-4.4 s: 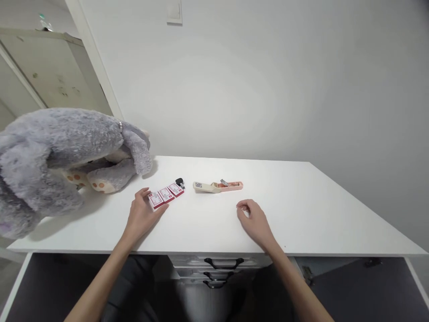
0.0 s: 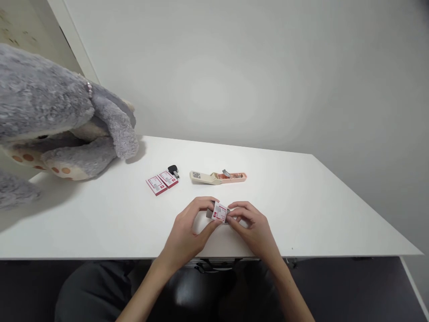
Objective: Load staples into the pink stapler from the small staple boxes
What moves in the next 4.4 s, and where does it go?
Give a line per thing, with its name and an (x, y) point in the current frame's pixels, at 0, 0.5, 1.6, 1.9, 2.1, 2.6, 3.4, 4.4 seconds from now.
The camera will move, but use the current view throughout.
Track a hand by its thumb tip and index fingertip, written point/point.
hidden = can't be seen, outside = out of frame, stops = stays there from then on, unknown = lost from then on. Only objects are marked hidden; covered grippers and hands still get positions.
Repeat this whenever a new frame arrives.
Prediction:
red and white staple box: (219, 212) (212, 206) (215, 209) (219, 213) (219, 214) (203, 206) (143, 194) (143, 193)
silver strip of staples: hidden (230, 213) (223, 222) (222, 222) (222, 221) (222, 220) (222, 220) (231, 209)
left hand: (218, 218)/(216, 212) (210, 209)/(205, 199) (215, 212)/(211, 195) (220, 220)/(218, 193) (227, 234)/(218, 192) (209, 217)/(198, 192) (151, 202)/(130, 180) (204, 172)/(195, 163)
right hand: (228, 217)/(226, 220) (233, 211)/(232, 217) (234, 210)/(229, 220) (229, 216)/(228, 224) (228, 219)/(230, 228) (231, 216)/(228, 227) (227, 219)/(225, 219) (233, 210)/(232, 211)

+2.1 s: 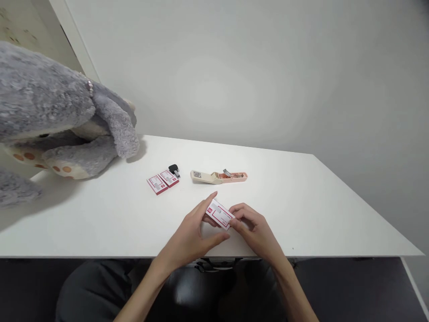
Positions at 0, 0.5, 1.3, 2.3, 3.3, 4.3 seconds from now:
pink and cream stapler: (219, 177) (219, 177) (219, 177) (219, 177) (221, 184) (226, 191)
red and white staple box: (220, 214) (204, 205) (144, 193) stops
silver strip of staples: (223, 221) (222, 220) (222, 220) (231, 209) (239, 206) (242, 204)
left hand: (228, 234)/(219, 191) (210, 216)/(199, 192) (151, 201)/(130, 179) (204, 171)/(196, 162) (204, 179)/(204, 173) (208, 184)/(211, 178)
right hand: (229, 219)/(231, 227) (231, 216)/(228, 227) (228, 219)/(225, 218) (234, 210)/(232, 210) (243, 203)/(237, 206) (244, 203)/(241, 201)

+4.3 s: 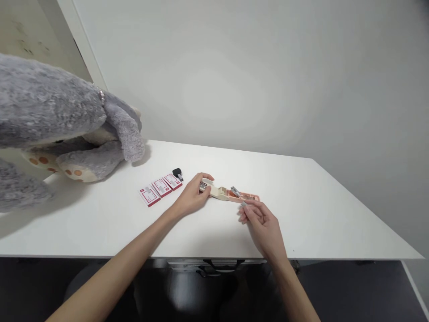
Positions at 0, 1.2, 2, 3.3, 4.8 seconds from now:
pink and cream stapler: (229, 193) (217, 179) (221, 180) (221, 181) (220, 176)
silver strip of staples: (243, 207) (231, 176) (230, 179) (228, 181) hidden
left hand: (211, 187)/(213, 181) (201, 178)/(203, 173) (206, 180)/(209, 175) (209, 182)/(211, 177) (200, 176)/(199, 172)
right hand: (245, 205)/(242, 203) (236, 175)/(234, 176) (233, 177)/(232, 180) (231, 178)/(228, 183) (242, 172)/(238, 175)

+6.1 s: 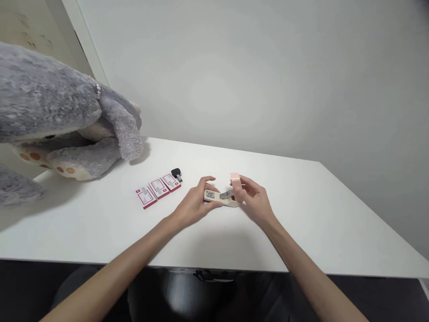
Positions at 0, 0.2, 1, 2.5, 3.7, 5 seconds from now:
red and white staple box: (146, 196) (146, 196) (146, 196) hidden (205, 196) (223, 191)
red and white staple box: (159, 188) (159, 188) (159, 188) (197, 200) (215, 194) (222, 201)
red and white staple box: (171, 182) (171, 182) (171, 182) (209, 200) (222, 204) (222, 204)
left hand: (221, 204)/(216, 182) (221, 205)/(216, 181) (223, 207)/(217, 182) (205, 214)/(213, 201) (222, 208)/(216, 174) (225, 184)/(219, 173)
right hand: (233, 187)/(231, 180) (229, 192)/(227, 183) (219, 200)/(214, 189) (230, 188)/(230, 182) (243, 179)/(239, 176) (241, 179)/(238, 178)

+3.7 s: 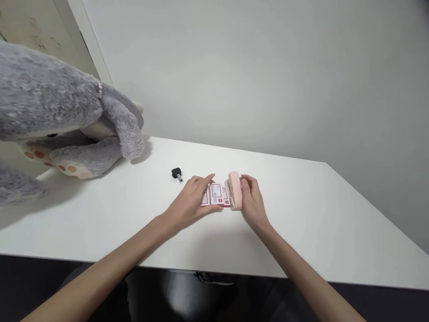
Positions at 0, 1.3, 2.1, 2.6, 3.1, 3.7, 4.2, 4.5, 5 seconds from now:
red and white staple box: (205, 197) (224, 191) stops
red and white staple box: (216, 194) (223, 202) stops
small black and metal staple remover: (177, 174) (177, 174) (177, 174) (206, 178) (213, 179) (221, 179) (218, 181) stops
left hand: (222, 209)/(216, 174) (226, 184)/(220, 173) (192, 176)/(183, 160) (201, 179)/(197, 166) (210, 179)/(211, 179) (215, 182)/(221, 179) (188, 171)/(194, 164) (169, 166)/(171, 160) (170, 165)/(170, 160)
right hand: (244, 180)/(240, 177) (242, 180)/(239, 179) (244, 181)/(242, 180) (243, 181)/(242, 180) (242, 180)/(240, 181) (243, 180)/(240, 181) (243, 195)/(241, 189) (187, 222)/(181, 204) (178, 183)/(188, 172)

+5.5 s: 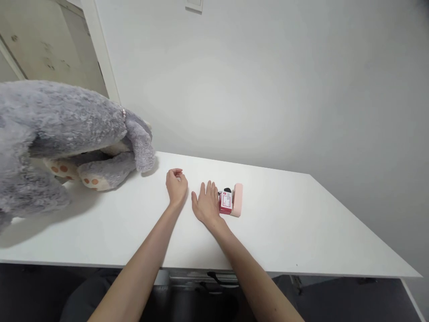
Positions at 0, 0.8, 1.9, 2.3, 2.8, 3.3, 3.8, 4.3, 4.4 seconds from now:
pink and cream stapler: (237, 199) (254, 200) (297, 200) stops
red and white staple box: (226, 199) (247, 203) (293, 203) stops
red and white staple box: (225, 209) (246, 213) (289, 208) stops
red and white staple box: (225, 212) (245, 216) (286, 210) stops
small black and metal staple remover: (227, 190) (237, 188) (276, 188) (282, 189) stops
left hand: (181, 177)/(181, 172) (181, 176)/(181, 172) (182, 176)/(182, 172) (183, 176)/(184, 172) (186, 176)/(186, 172) (209, 185)/(212, 185) (219, 197)/(222, 201) stops
right hand: (194, 193)/(204, 184) (214, 196)/(221, 186) (257, 197)/(258, 189) (249, 184)/(257, 177) (254, 187)/(262, 180) (245, 189)/(244, 183) stops

